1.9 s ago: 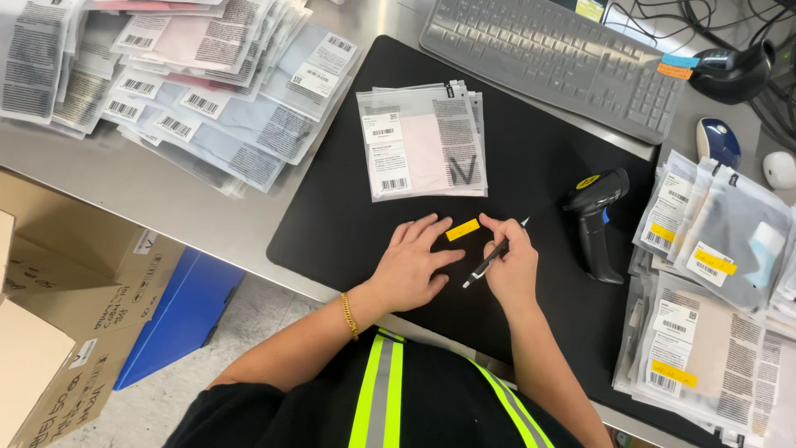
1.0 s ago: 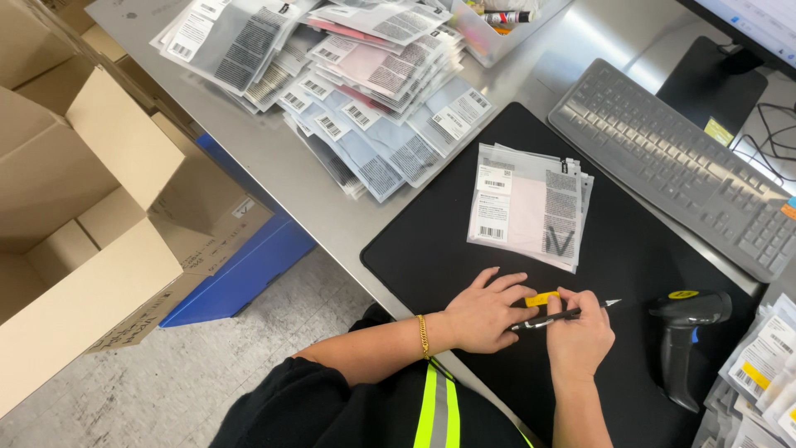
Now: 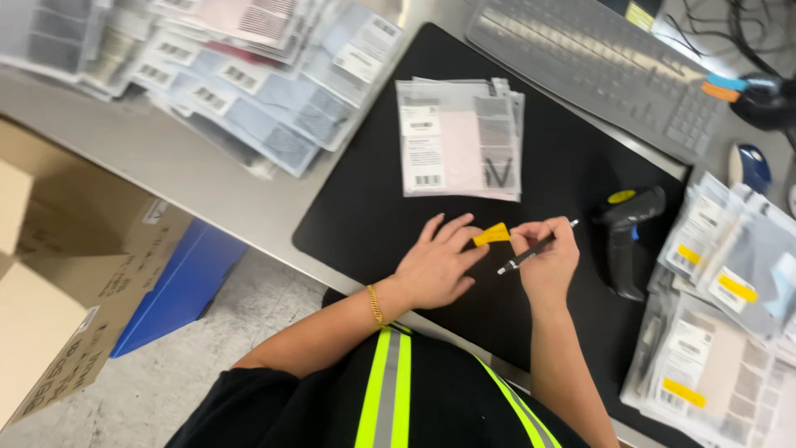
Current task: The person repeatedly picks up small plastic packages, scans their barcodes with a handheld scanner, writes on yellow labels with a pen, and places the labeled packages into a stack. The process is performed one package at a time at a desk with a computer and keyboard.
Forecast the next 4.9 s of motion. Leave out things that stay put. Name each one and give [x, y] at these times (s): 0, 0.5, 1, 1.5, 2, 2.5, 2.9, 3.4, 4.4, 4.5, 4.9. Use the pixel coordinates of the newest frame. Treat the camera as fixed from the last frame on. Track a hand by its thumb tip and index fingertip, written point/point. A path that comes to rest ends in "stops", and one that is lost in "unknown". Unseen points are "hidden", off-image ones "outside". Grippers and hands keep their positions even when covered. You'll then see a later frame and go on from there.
black and silver pen: [537, 248] [524, 260] [515, 267] [508, 265] [504, 277] [460, 173] [449, 159] [476, 190] [550, 154] [549, 160] [565, 164]
bunch of pink packages with black straps: [460, 139] [460, 139] [460, 139] [460, 139] [460, 139] [460, 139] [459, 135] [454, 135] [484, 137] [494, 137] [489, 147]
yellow label: [493, 231] [492, 233] [488, 233] [485, 235] [489, 238] [438, 169] [439, 169] [427, 174] [457, 187] stops
left hand: [469, 286]/[485, 251] [467, 285]/[482, 250] [467, 284]/[484, 247] [466, 285]/[484, 249] [467, 285]/[481, 254] [454, 260]/[463, 212] [453, 232]/[441, 180] [452, 234]/[452, 177] [450, 148]/[452, 128] [459, 153]/[458, 128] [452, 173]/[453, 145]
right hand: [519, 231]/[539, 236] [503, 246]/[523, 253] [509, 250]/[520, 261] [501, 244]/[508, 250] [493, 259]/[509, 267] [463, 172]/[467, 163] [455, 160]/[464, 146] [464, 185]/[482, 159] [517, 149]/[561, 141] [519, 151]/[565, 142] [524, 148]/[566, 145]

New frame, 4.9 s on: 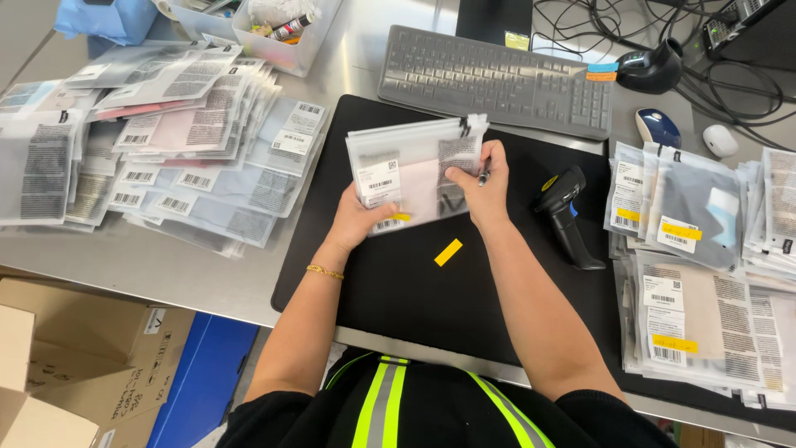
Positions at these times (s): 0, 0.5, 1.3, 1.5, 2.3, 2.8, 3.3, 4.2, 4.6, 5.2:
black and silver pen: [485, 171] [509, 230] [733, 252] [703, 224] outside [713, 232] [632, 227] [557, 231] [553, 231] [499, 248]
black handheld barcode scanner: [563, 208] [563, 208] [563, 208] [563, 208] [563, 208] [563, 208] [563, 208] [560, 191] [556, 191] [457, 224]
bunch of pink packages with black straps: [415, 173] [488, 273] [683, 107] [643, 132] [721, 141] [687, 199] [672, 190] stops
clear package with beige garment: hidden hidden hidden hidden hidden hidden hidden [141, 40] [356, 157] [402, 170]
left hand: [396, 204]/[390, 181] [407, 281]/[426, 259] [594, 117]/[608, 109] [590, 152]/[613, 145] [638, 118]/[633, 119] [612, 195]/[603, 178] [588, 161]/[561, 98] [196, 73]/[191, 64] [412, 158]/[412, 157] [432, 301]/[442, 267]
right hand: [449, 167]/[480, 155] [499, 261]/[518, 221] [716, 232]/[741, 236] [686, 219]/[716, 216] outside [687, 230]/[730, 221] [602, 220]/[633, 226] [539, 229]/[561, 230] [537, 227]/[559, 225] [472, 240]/[484, 241]

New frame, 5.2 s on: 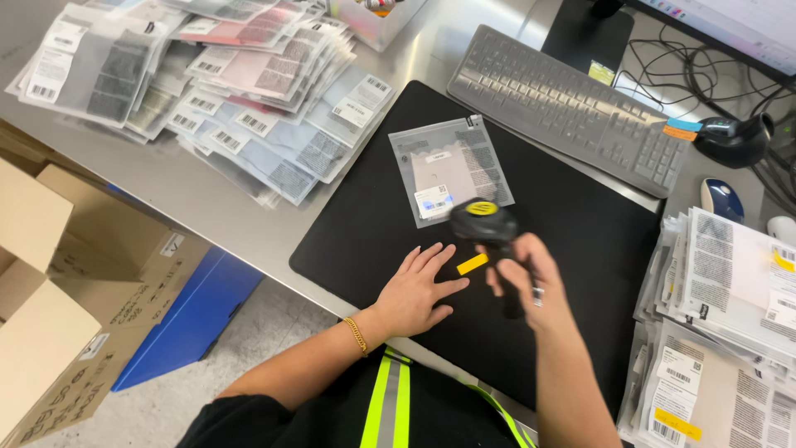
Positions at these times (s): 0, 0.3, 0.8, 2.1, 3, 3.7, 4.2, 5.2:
black and silver pen: [532, 279] [503, 268] [597, 262] [564, 276] [549, 285] [541, 278] stops
black handheld barcode scanner: [494, 243] [474, 244] [612, 232] [622, 238] [614, 238] stops
yellow sticky label pad: [471, 264] [462, 269] [486, 267] [492, 261] [497, 260] [494, 259] [495, 259] [488, 256]
left hand: [447, 313]/[466, 282] [451, 314]/[471, 283] [459, 311]/[480, 279] [467, 308]/[489, 276] [462, 300]/[485, 269] [462, 296]/[489, 270] stops
right hand: [506, 263]/[518, 268] [480, 257]/[493, 262] [578, 258]/[607, 257] [545, 266]/[569, 266] [519, 263]/[514, 263] [506, 261]/[511, 267] [506, 262]/[510, 267] [523, 251]/[521, 246]

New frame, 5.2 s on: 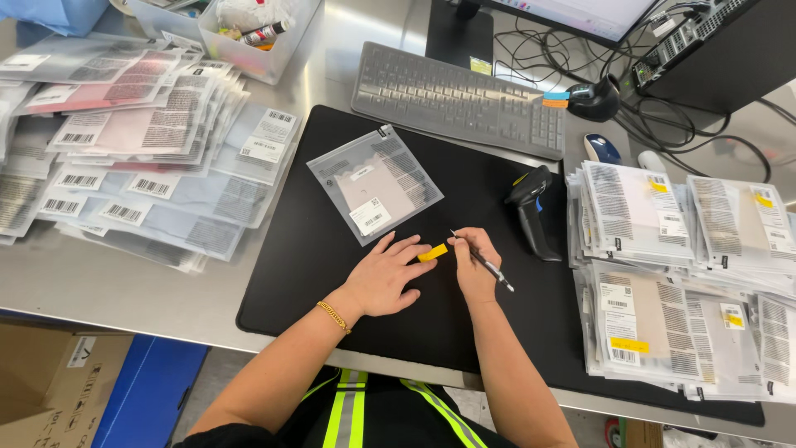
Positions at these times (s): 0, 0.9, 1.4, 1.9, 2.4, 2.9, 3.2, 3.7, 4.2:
black and silver pen: [483, 260] [484, 257] [487, 253] [491, 250] [477, 270] [400, 207] [419, 187] [476, 212] [589, 344]
clear package with beige garment: [374, 183] [374, 183] [374, 183] [374, 183] [374, 183] [374, 183] [372, 182] [418, 166] [493, 314]
yellow label: [432, 253] [432, 253] [432, 253] [432, 253] [434, 251] [372, 211] [373, 213] [387, 205] [387, 205]
left hand: [416, 295]/[434, 263] [418, 294]/[436, 262] [417, 295]/[435, 263] [418, 295]/[435, 265] [417, 295]/[432, 264] [408, 276]/[406, 248] [400, 264]/[388, 226] [371, 227]/[340, 201] [431, 305]/[437, 281]
right hand: [460, 239]/[457, 235] [447, 253]/[452, 256] [451, 249]/[456, 253] [456, 248]/[461, 252] [452, 241]/[454, 244] [386, 200]/[396, 192] [406, 183]/[422, 177] [445, 190]/[473, 190] [559, 320]/[594, 315]

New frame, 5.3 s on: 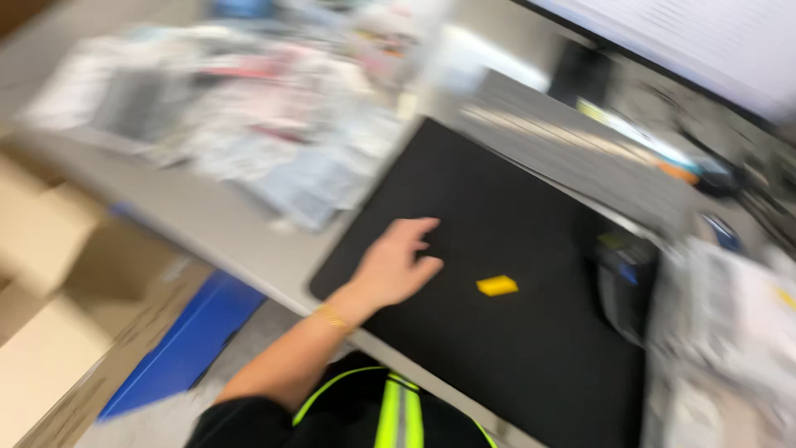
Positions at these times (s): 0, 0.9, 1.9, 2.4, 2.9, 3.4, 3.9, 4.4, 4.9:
black and silver pen: hidden [578, 288] [580, 261] [470, 273] [550, 277] [515, 295] [519, 283] stops
black handheld barcode scanner: [624, 279] [594, 242] [590, 234] [436, 239] [564, 241] stops
clear package with pink garment: hidden [266, 105] [408, 184] stops
yellow sticky label pad: [498, 286] [498, 286] [498, 286] [485, 280] [473, 274] stops
left hand: [435, 264]/[431, 221] [330, 137]/[320, 122] [473, 328]/[482, 290] [456, 321]/[460, 291] [449, 318]/[466, 287] [444, 316]/[464, 281] stops
right hand: [646, 313]/[685, 330] [562, 285]/[588, 294] [567, 261]/[592, 255] [445, 262]/[458, 261] [543, 269]/[568, 263] [491, 269]/[470, 272] [483, 268]/[490, 275] stops

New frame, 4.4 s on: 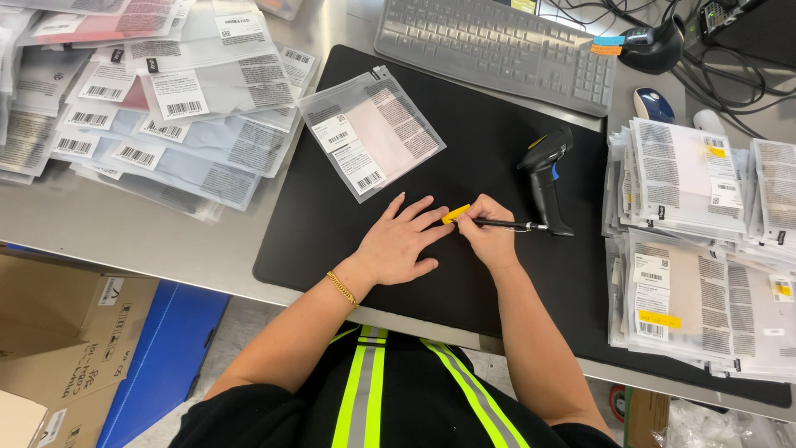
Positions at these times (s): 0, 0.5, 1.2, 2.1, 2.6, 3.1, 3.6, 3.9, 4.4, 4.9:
black and silver pen: [500, 223] [500, 222] [508, 228] [502, 223] [504, 219] [510, 219] [509, 231] [501, 235] [454, 185] [427, 126]
yellow sticky label pad: [455, 214] [456, 214] [452, 215] [451, 216] [451, 214] [451, 215] [450, 216] [450, 216] [442, 220] [440, 223]
yellow label: [455, 214] [455, 214] [455, 214] [455, 214] [455, 214] [455, 214] [455, 214] [451, 215] [408, 179] [370, 169]
left hand: [432, 266]/[450, 226] [432, 266]/[449, 226] [433, 266]/[448, 227] [433, 266]/[449, 225] [433, 266]/[449, 225] [432, 266]/[448, 226] [432, 266]/[448, 228] [432, 265]/[447, 227] [432, 271]/[445, 229] [393, 224]/[379, 185]
right hand: [460, 215]/[467, 221] [461, 215]/[469, 220] [476, 203]/[475, 199] [463, 214]/[470, 220] [466, 213]/[473, 217] [469, 210]/[478, 216] [485, 200]/[479, 198] [482, 201]/[471, 202] [425, 168]/[441, 165] [402, 125]/[426, 114]

